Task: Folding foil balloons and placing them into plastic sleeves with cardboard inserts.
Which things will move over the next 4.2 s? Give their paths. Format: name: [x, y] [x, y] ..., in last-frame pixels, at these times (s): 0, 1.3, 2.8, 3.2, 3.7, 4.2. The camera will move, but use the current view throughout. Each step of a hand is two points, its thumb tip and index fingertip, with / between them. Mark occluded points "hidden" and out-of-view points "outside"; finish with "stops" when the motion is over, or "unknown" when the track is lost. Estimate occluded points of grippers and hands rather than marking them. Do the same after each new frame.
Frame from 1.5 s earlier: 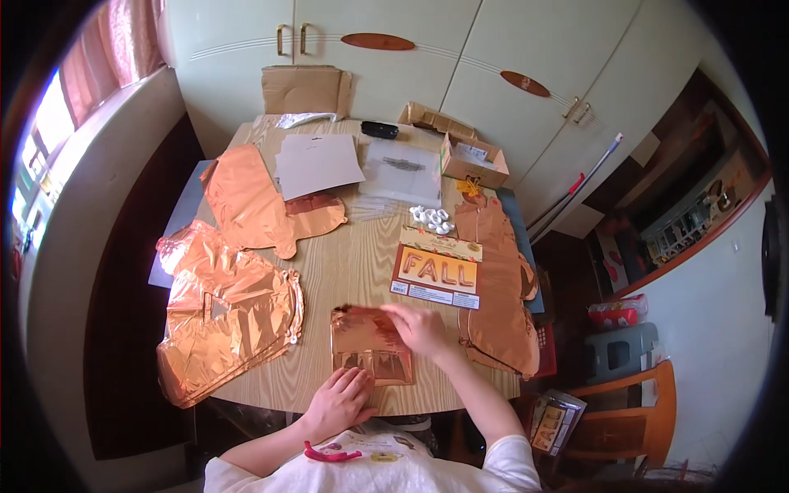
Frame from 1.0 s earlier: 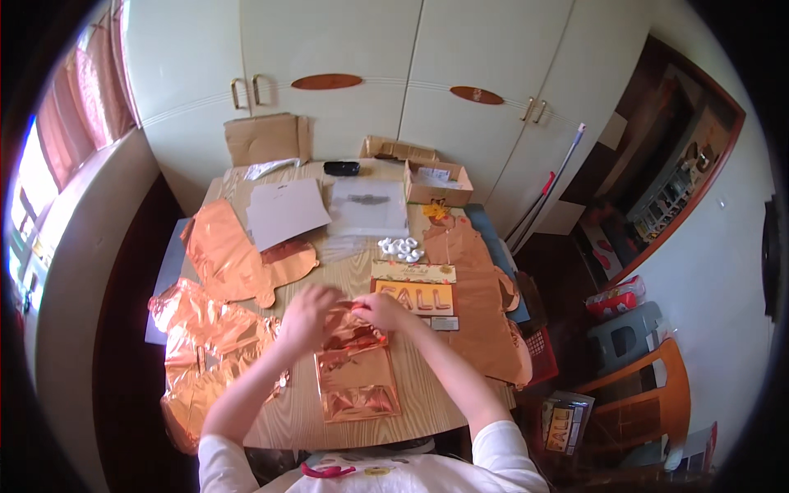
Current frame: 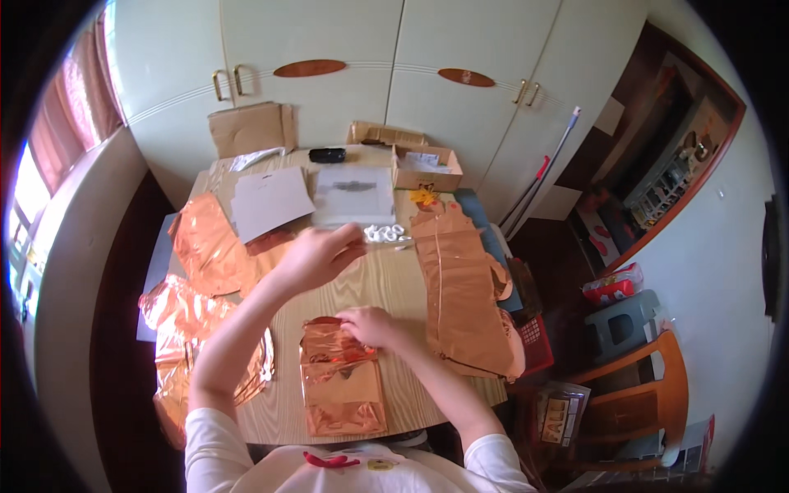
folded copper foil balloon: [341, 377] [336, 338] [345, 383] [346, 388] [346, 384] [354, 382]
FALL printed cardboard insert with grey back: [370, 243] [343, 403] [340, 395] stops
left hand: [357, 261]/[356, 246] [368, 411]/[357, 379] [352, 426]/[345, 402] [352, 431]/[344, 409] [315, 399]/[313, 378] [351, 398]/[344, 364]
right hand: [341, 327]/[336, 317] [344, 319]/[339, 308] [358, 403]/[347, 394] [358, 407]/[348, 396] [361, 412]/[352, 402] [358, 414]/[353, 407]

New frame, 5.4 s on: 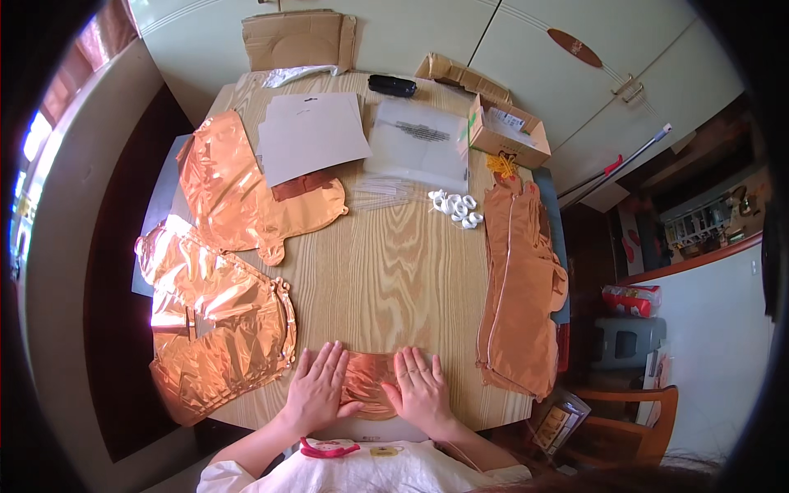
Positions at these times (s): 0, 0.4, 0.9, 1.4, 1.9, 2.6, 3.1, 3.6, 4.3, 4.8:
folded copper foil balloon: [369, 383] [365, 381] [381, 383] [387, 383] [380, 380] [370, 388] [363, 393] [363, 383] [361, 401] [325, 394]
FALL printed cardboard insert with grey back: [369, 402] [365, 404] [370, 403] [371, 404] [413, 456] [484, 325] [481, 323] [481, 323] [486, 324] [403, 383]
left hand: [364, 403]/[341, 351] [348, 391]/[324, 344] [402, 385]/[403, 338] [392, 375]/[405, 343] [396, 380]/[406, 342] unknown
right hand: [384, 385]/[398, 354] [374, 405]/[404, 350] [375, 398]/[404, 342] [379, 439]/[378, 424] [434, 478]/[432, 475] [449, 374]/[454, 359] [388, 378]/[400, 346] [383, 380]/[399, 345] [431, 360]/[447, 333] [404, 416]/[407, 412]

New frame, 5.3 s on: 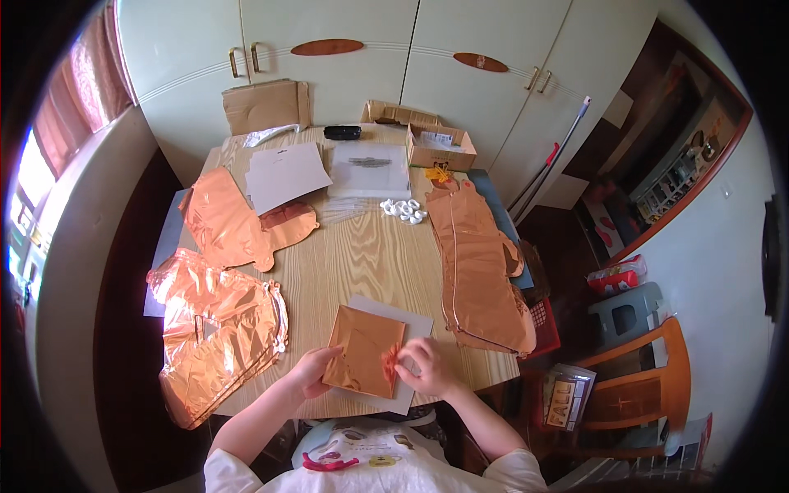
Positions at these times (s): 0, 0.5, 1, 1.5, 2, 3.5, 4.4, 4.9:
folded copper foil balloon: [365, 352] [370, 347] [372, 354] [369, 350] [370, 359] [384, 359] stops
left hand: [338, 346]/[352, 349] [350, 341]/[356, 341] [370, 352]/[372, 315] [364, 363]/[360, 307] [356, 396]/[338, 332] [383, 387]/[396, 335] [380, 392]/[399, 341] [380, 393]/[399, 343]
right hand: [395, 368]/[402, 353] [372, 377]/[393, 323] [371, 385]/[391, 324] [377, 385]/[388, 323] [405, 384]/[376, 319] [411, 407]/[407, 390] [399, 405]/[409, 390] [396, 410]/[407, 387]

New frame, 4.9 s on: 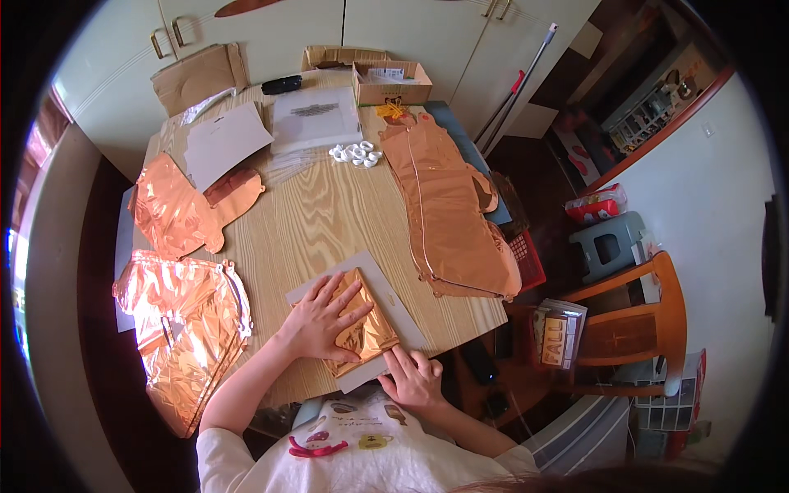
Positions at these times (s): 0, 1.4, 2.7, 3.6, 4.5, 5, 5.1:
right hand: [381, 375]/[388, 350] [399, 368]/[391, 354] [382, 375]/[387, 350] [398, 365]/[396, 343] [397, 339]/[366, 282] [405, 347]/[364, 277] [405, 348]/[364, 278]

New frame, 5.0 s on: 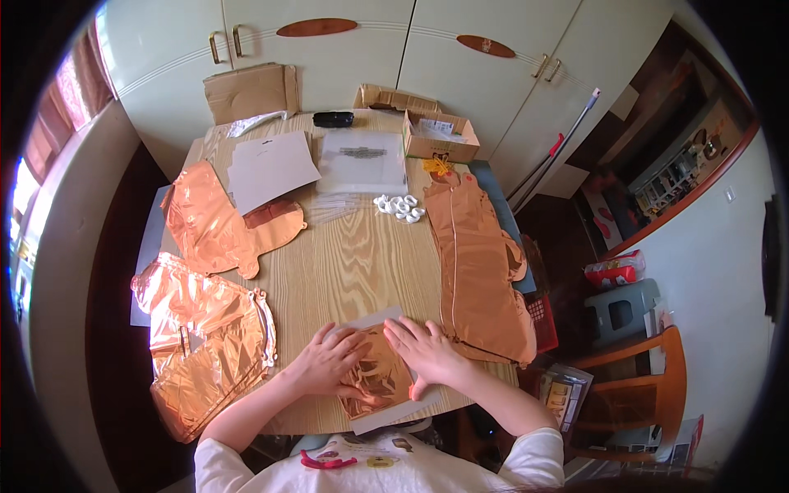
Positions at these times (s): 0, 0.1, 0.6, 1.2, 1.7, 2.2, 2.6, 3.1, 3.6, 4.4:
folded copper foil balloon: [374, 371] [371, 372] [367, 376] [368, 377] [370, 379] [371, 371] [365, 369] [327, 410] [290, 366] [294, 373]
FALL printed cardboard insert with grey back: [376, 370] [376, 370] [376, 370] [376, 370] [376, 370] [376, 370] [370, 370] [335, 409] [298, 355] [300, 365]
clear plastic sleeve: hidden hidden hidden hidden hidden hidden hidden [360, 165] [366, 162] [344, 157]
left hand: [361, 393]/[368, 344] [350, 371]/[358, 339] [334, 324]/[363, 330] [329, 331]/[354, 340] [333, 347]/[350, 326] [379, 414]/[372, 362] [358, 418]/[343, 375] [315, 430]/[322, 421] [287, 400]/[292, 398] [291, 407]/[292, 400]
right hand: [418, 398]/[391, 329] [419, 399]/[391, 329] [419, 403]/[392, 336] [423, 402]/[389, 338] [420, 402]/[389, 337] [418, 399]/[388, 329] [415, 397]/[384, 329] [386, 422]/[329, 367] [367, 167]/[367, 149] [358, 149]/[358, 147]

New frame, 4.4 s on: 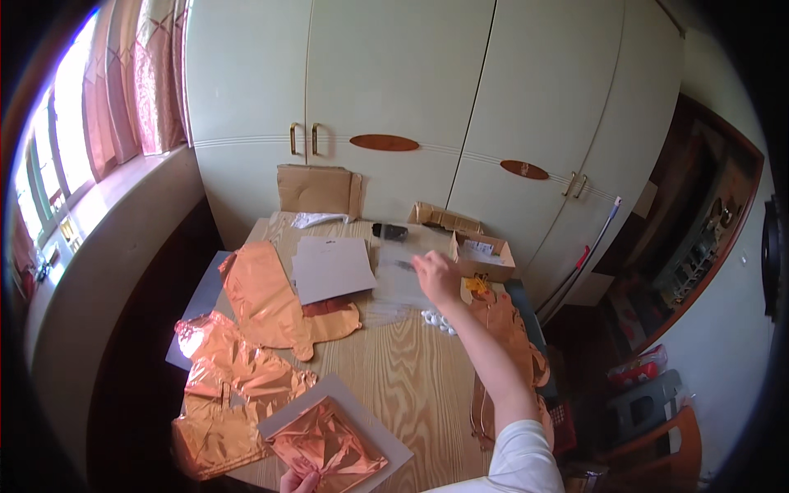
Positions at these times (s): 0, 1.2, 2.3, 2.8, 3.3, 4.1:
folded copper foil balloon: [327, 447] [352, 483] [344, 480] [353, 485] stops
FALL printed cardboard insert with grey back: [335, 441] [363, 483] [355, 481] [362, 485] stops
clear plastic sleeve: [407, 274] [420, 442] [411, 449] [414, 459] [400, 463] [386, 475]
left hand: [317, 475]/[319, 470] outside/[338, 492] outside outside stops
right hand: [416, 267]/[416, 264] [409, 447]/[412, 441] [417, 475]/[419, 476] [399, 474]/[406, 475] [383, 468]/[385, 468] [373, 480]/[373, 480]

